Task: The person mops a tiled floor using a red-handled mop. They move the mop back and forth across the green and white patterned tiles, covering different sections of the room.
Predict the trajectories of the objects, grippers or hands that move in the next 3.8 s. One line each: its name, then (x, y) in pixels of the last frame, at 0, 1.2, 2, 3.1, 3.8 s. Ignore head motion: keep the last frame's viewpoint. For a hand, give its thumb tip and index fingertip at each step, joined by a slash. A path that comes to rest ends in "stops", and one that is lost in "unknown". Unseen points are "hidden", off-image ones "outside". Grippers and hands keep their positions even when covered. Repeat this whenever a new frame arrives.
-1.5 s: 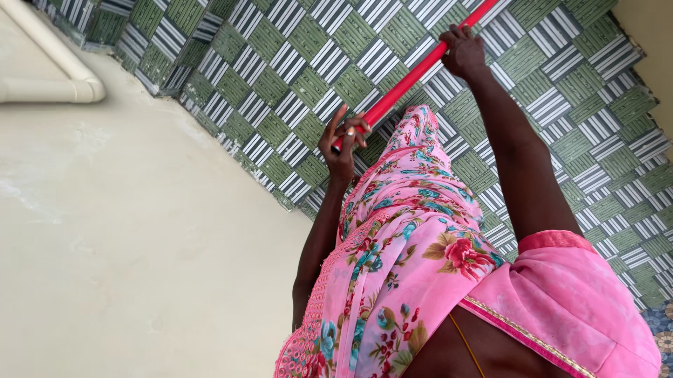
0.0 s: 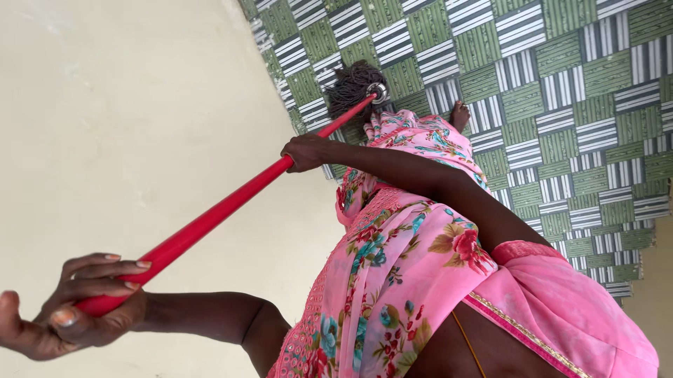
red-handled string mop: (278, 169) (520, 36) (273, 222) (248, 74) outside
left hand: (59, 316)/(11, 290) (432, 63)/(429, 43) (224, 346)/(226, 340) (246, 135)/(245, 125) (72, 43)/(61, 37)
right hand: (291, 172)/(294, 165) (517, 20)/(536, 3) (283, 221)/(283, 209) (263, 75)/(260, 71) (243, 18)/(242, 12)

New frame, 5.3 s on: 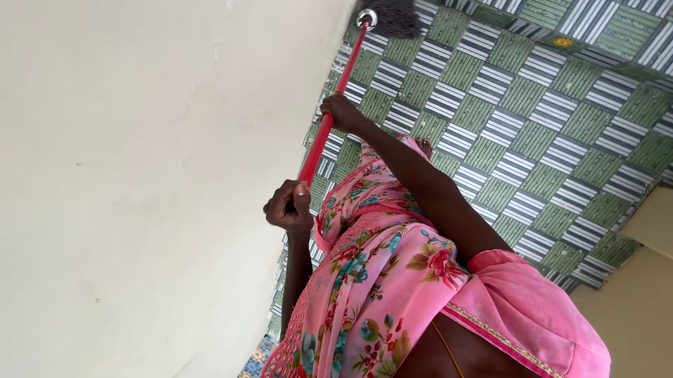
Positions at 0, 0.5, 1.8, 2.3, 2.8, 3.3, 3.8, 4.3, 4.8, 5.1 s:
red-handled string mop: (327, 123) (344, 130) outside (591, 160) (380, 130) (355, 145) (552, 196) (582, 292) (444, 198) (364, 182)
left hand: (297, 184)/(303, 184) (225, 157)/(235, 168) outside (581, 179)/(591, 186) (336, 193)/(358, 195) (255, 160)/(254, 149) (539, 163)/(553, 160) (597, 250)/(605, 250) (436, 167)/(431, 158) (268, 188)/(257, 175)
right hand: (317, 123)/(327, 119) (339, 131)/(343, 128) (671, 160)/outside (539, 137)/(543, 144) (351, 120)/(361, 120) (334, 141)/(342, 139) (520, 182)/(524, 182) (553, 280)/(546, 281) (445, 206)/(452, 202) (364, 183)/(364, 179)

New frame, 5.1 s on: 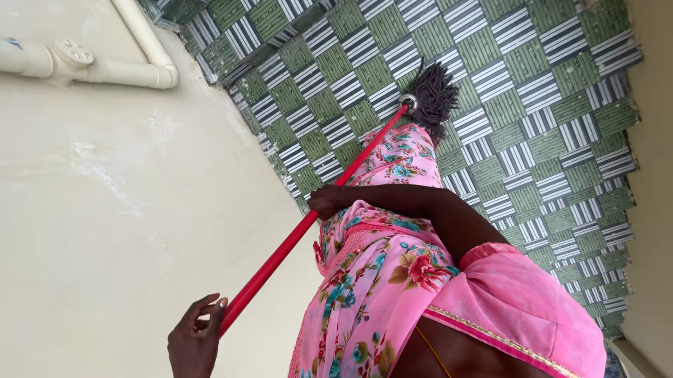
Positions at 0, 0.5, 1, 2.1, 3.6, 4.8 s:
red-handled string mop: (309, 219) (308, 199) (445, 124) (374, 239) (470, 207) (343, 329)
left hand: (224, 303)/(216, 301) (242, 271)/(238, 272) (376, 184)/(376, 180) (361, 364)/(359, 348) (419, 301)/(424, 288) outside
right hand: (325, 214)/(325, 210) (311, 200)/(308, 188) (448, 119)/(447, 115) (368, 217)/(374, 212) (458, 183)/(462, 179) (345, 310)/(345, 300)

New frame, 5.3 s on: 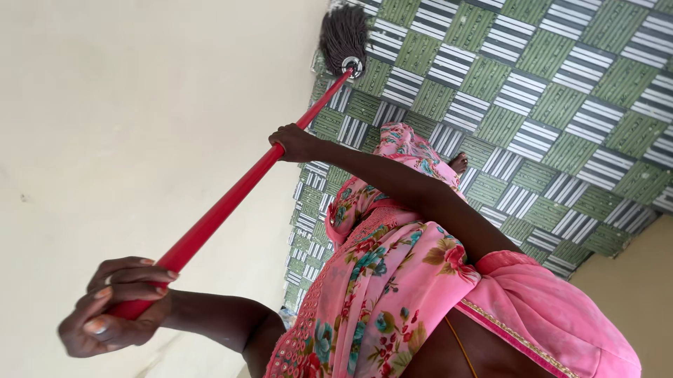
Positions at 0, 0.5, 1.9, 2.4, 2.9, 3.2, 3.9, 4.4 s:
red-handled string mop: (271, 156) (386, 143) (486, 137) (300, 174) (260, 211) (277, 156) (305, 49) (300, 60)
left hand: (92, 332)/(96, 289) (133, 192)/(174, 158) (367, 164)/(375, 162) (179, 324)/(183, 316) (170, 355)/(171, 350) (215, 270)/(213, 261) (273, 88)/(272, 80) (243, 86)/(243, 78)
right hand: (275, 160)/(280, 151) (373, 144)/(379, 140) (468, 121)/(476, 119) (306, 173)/(307, 164) (276, 210)/(277, 202) (297, 157)/(295, 150) (314, 51)/(314, 45) (309, 59)/(311, 53)

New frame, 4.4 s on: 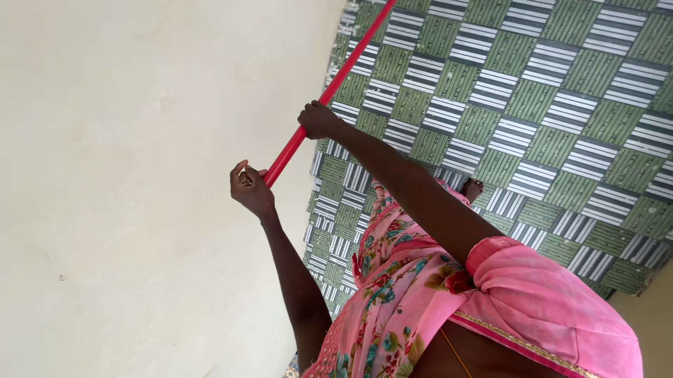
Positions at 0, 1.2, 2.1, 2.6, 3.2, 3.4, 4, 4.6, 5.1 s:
red-handled string mop: (299, 136) outside (371, 145) (287, 178) (414, 170) (535, 186) (548, 224) (321, 217) (280, 223)
left hand: (249, 168)/(248, 161) outside (277, 243)/(299, 240) (207, 313)/(211, 292) (289, 237)/(301, 234) (440, 208)/(446, 216) (450, 238)/(447, 251) outside/(220, 352) outside/(154, 372)
right hand: (307, 131)/(309, 126) outside (363, 127)/(372, 125) (297, 166)/(296, 163) (411, 156)/(413, 154) (519, 168)/(523, 167) (526, 197)/(544, 193) (327, 202)/(329, 194) (286, 211)/(291, 205)

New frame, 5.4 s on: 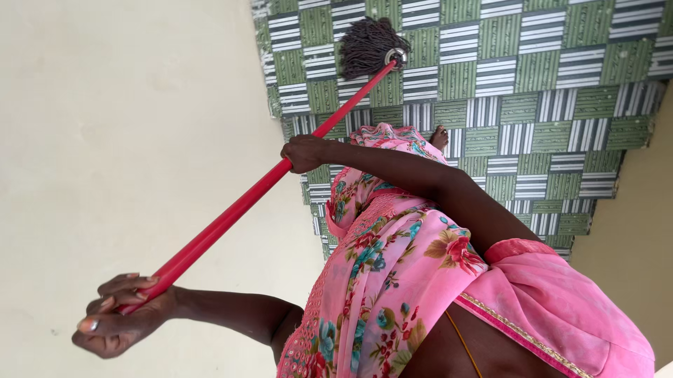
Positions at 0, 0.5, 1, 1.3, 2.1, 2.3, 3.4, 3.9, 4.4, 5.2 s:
red-handled string mop: (280, 169) (555, 68) (527, 88) (387, 130) (223, 213) (235, 216) (589, 110) (447, 157) (351, 203) (597, 190)
left hand: (81, 327)/(110, 312) (456, 60)/(470, 55) (413, 87)/(433, 95) (213, 200)/(242, 190) outside/(133, 368) outside (530, 92)/(525, 111) (349, 191)/(352, 190) (269, 295)/(261, 295) (538, 226)/(539, 228)
right hand: (294, 168)/(293, 165) (534, 72)/(536, 65) (502, 90)/(510, 86) (383, 142)/(387, 128) (240, 216)/(241, 209) (247, 216)/(248, 211) (563, 100)/(569, 105) (423, 140)/(432, 137) (339, 192)/(342, 188) (565, 174)/(569, 173)

